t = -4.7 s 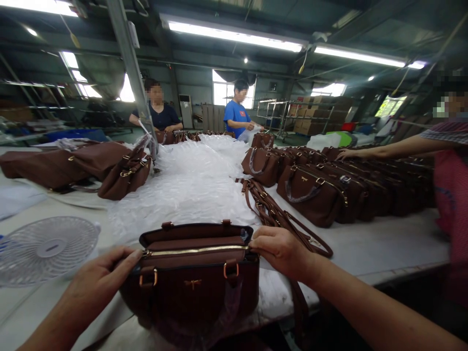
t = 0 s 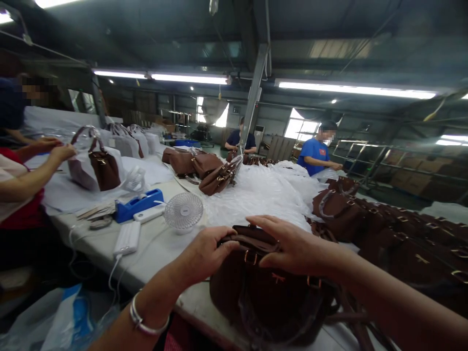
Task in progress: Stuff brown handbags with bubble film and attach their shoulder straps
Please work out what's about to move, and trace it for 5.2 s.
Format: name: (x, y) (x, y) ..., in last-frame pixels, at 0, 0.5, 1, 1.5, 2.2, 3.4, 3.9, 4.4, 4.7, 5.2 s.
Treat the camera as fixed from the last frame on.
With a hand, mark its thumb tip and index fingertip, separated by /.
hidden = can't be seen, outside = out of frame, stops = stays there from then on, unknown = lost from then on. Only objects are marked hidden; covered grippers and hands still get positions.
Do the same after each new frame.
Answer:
brown leather handbag: (272, 288) (262, 286) (260, 281) (263, 281) (265, 286) (276, 286) stops
brown shoulder strap: (252, 241) (231, 239) (210, 235) (214, 233) (217, 238) (313, 208) (263, 199) (304, 236) (329, 237) (304, 253)
left hand: (239, 242)/(244, 239) (219, 228)/(222, 234) (211, 225)/(215, 232) (213, 220)/(213, 237) (225, 235)/(226, 240) (262, 226)/(257, 207) (189, 176)/(181, 183) (212, 236)/(207, 234) (346, 238)/(329, 221) (271, 229)/(263, 229)
right hand: (262, 259)/(245, 222) (225, 234)/(222, 231) (217, 230)/(221, 234) (223, 231)/(223, 232) (227, 232)/(228, 234) (348, 215)/(331, 198) (371, 241)/(366, 236) (354, 227)/(346, 227) (328, 240)/(321, 239) (361, 279)/(359, 284)

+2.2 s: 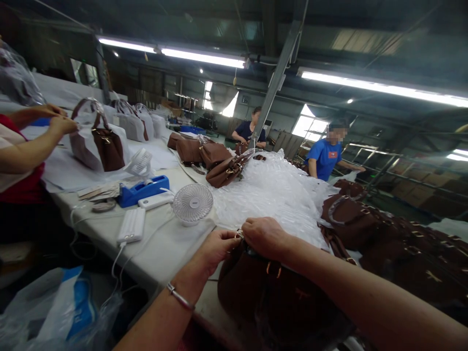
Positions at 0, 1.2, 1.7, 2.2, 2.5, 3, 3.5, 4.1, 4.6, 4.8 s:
brown leather handbag: (285, 298) (298, 299) (298, 299) (298, 299) (298, 299) (298, 299) (332, 307) (333, 306) (336, 308) (326, 307)
brown shoulder strap: (235, 240) (376, 227) (302, 205) (341, 252) (384, 261) (335, 269) (423, 296) (424, 301) (399, 294) (383, 291)
left hand: (246, 238)/(243, 243) (303, 238)/(291, 214) (218, 168)/(207, 176) (231, 238)/(224, 235) (420, 270)/(382, 242) (299, 237)/(287, 236) (401, 282)/(396, 278) (391, 284)/(377, 285) (378, 282)/(372, 283) (377, 284)/(365, 282)
right hand: (246, 235)/(247, 237) (447, 248)/(408, 219) (420, 267)/(409, 258) (418, 254)/(401, 250) (382, 264)/(369, 260) (402, 308)/(397, 311) (433, 296)/(408, 295) (428, 297)/(406, 295) (403, 294)/(400, 307) (381, 303)/(380, 310)

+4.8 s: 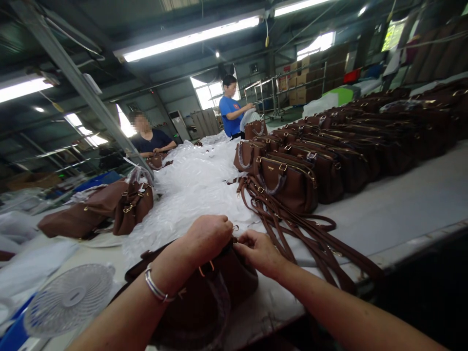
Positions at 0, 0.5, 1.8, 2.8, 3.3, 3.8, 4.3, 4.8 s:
brown leather handbag: (199, 295) (194, 301) (157, 340) stops
brown shoulder strap: (235, 232) (235, 237) outside outside outside (38, 278) (138, 260) (121, 283)
left hand: (227, 233)/(224, 237) (224, 241)/(225, 244) outside outside outside (71, 290)/(118, 263) (91, 331)/(96, 327) (95, 321)/(118, 302)
right hand: (234, 245)/(241, 247) (234, 241)/(237, 249) (35, 337)/(58, 264) outside outside outside (191, 181)/(188, 193) (138, 274)/(144, 274)

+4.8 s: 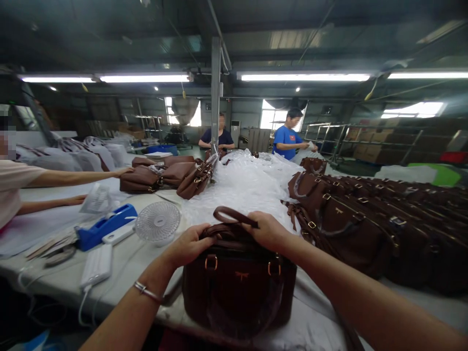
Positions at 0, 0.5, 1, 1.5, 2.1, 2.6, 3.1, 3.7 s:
brown leather handbag: (240, 283) (240, 283) (240, 283) (240, 283) (240, 283) (240, 283) (240, 283) (263, 263)
brown shoulder strap: (233, 226) (221, 231) (222, 235) (223, 233) (237, 241) (237, 241) (246, 237) hidden
left hand: (219, 239)/(222, 237) (215, 239)/(221, 234) (217, 245)/(225, 236) (214, 234)/(223, 211) (226, 243)/(233, 239) (240, 254)/(240, 248) (243, 245)/(256, 249) unknown
right hand: (244, 227)/(249, 229) (238, 245)/(237, 234) (241, 235)/(240, 236) (241, 236)/(239, 239) (247, 234)/(244, 235) (247, 246)/(246, 244) (251, 245)/(250, 237) (297, 283)/(304, 257)

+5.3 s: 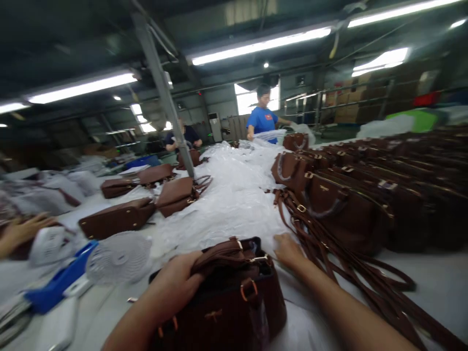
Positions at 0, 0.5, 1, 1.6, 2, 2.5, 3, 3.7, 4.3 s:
brown leather handbag: (218, 307) (216, 318) (210, 309) (195, 342) outside stops
brown shoulder strap: (218, 256) (216, 263) (218, 258) (215, 260) (201, 266) (197, 267) (202, 262) (201, 264) (205, 283)
white wrapping strip: hidden hidden hidden (234, 281) outside (201, 289) (201, 318) (194, 326) outside
left hand: (206, 271)/(211, 271) (200, 284)/(200, 284) (201, 273)/(206, 276) (204, 279)/(206, 280) (194, 291)/(195, 297) (192, 289)/(193, 298) (186, 304)/(202, 294) (190, 280)/(199, 275) (185, 299)/(197, 263)

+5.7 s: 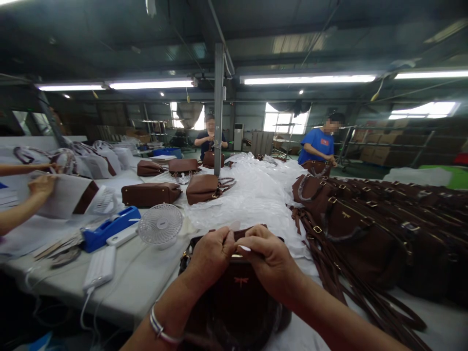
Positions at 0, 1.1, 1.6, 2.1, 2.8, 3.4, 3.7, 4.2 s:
brown leather handbag: (238, 294) (238, 294) (238, 294) (238, 294) (245, 279) (255, 276) (249, 281) (244, 284)
white wrapping strip: (243, 248) (238, 243) (240, 238) (241, 238) (246, 237) stops
left hand: (232, 233)/(229, 248) (232, 236)/(233, 248) (234, 235)/(234, 236) (229, 247)/(236, 243) (199, 255)/(208, 240) (210, 240)/(217, 237) unknown
right hand: (243, 249)/(236, 258) (238, 230)/(236, 231) (239, 213)/(238, 219) (248, 219)/(246, 221) (293, 290)/(271, 273) (279, 269)/(268, 264) (273, 248)/(269, 262) (272, 250)/(270, 264)

